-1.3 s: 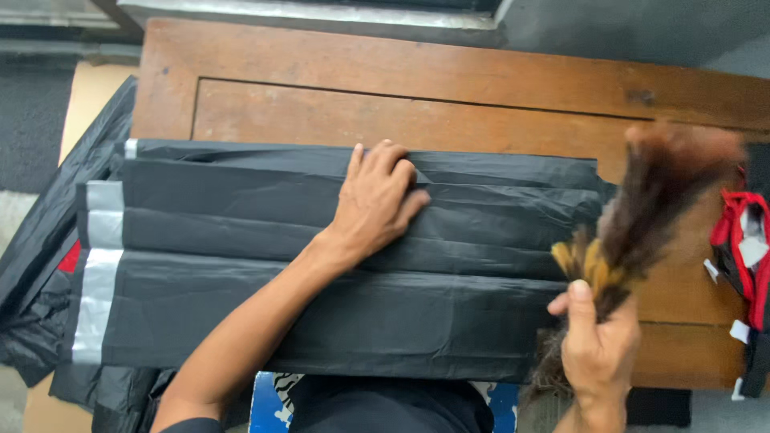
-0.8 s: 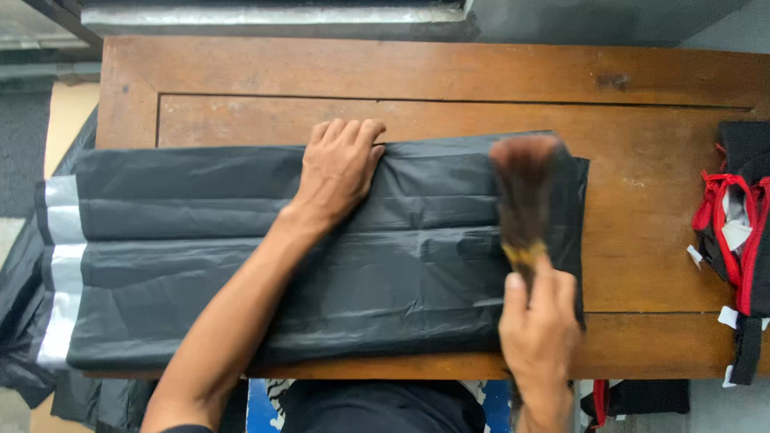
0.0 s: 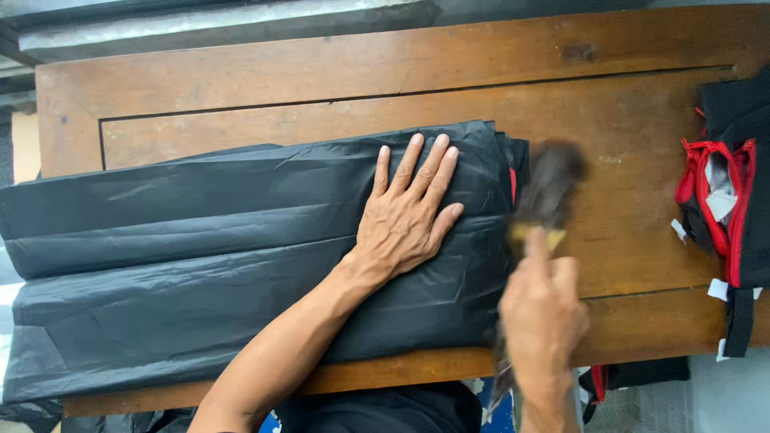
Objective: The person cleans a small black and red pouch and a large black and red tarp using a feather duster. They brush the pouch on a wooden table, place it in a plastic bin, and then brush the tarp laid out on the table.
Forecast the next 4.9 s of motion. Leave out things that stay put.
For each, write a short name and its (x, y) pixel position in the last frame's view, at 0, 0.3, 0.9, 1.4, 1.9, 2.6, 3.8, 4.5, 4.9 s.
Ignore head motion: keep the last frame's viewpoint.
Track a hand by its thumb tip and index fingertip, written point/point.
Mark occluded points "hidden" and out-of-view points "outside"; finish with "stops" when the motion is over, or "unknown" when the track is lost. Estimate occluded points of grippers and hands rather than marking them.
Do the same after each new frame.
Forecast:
brown feather duster: (538, 229) (470, 219) (380, 220) (417, 230) (477, 192) (379, 168) (461, 172) (409, 152) (523, 154)
folded black tarp with silver stripe: (259, 262) (264, 262) (248, 260) (251, 250) (268, 225) (270, 213) (294, 215) (296, 208) (292, 216)
left hand: (461, 213)/(455, 158) (444, 211)/(446, 166) (385, 189)/(380, 135) (385, 171)/(392, 123) (340, 194)/(331, 145) (332, 186)/(326, 142) (313, 160)/(314, 118) stops
right hand: (517, 273)/(526, 238) (468, 267)/(471, 232) (395, 261)/(393, 222) (431, 264)/(430, 229) (467, 233)/(475, 197) (396, 203)/(394, 175) (457, 211)/(458, 188) (415, 191)/(414, 157) (514, 184)/(520, 158)

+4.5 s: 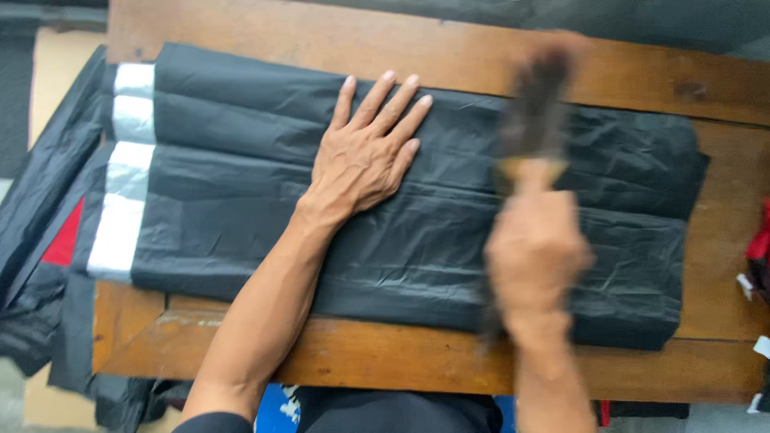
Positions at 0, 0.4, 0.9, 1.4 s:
brown feather duster: (531, 162) (635, 185) (557, 184) (565, 178)
folded black tarp with silver stripe: (391, 198) (387, 206) (392, 202) (371, 207)
left hand: (417, 148)/(430, 104) (419, 148)/(433, 104) (418, 149)/(431, 105) (339, 132)/(343, 89)
right hand: (527, 205)/(534, 169) (619, 214)/(629, 188) (546, 225)/(551, 205) (551, 213)/(551, 198)

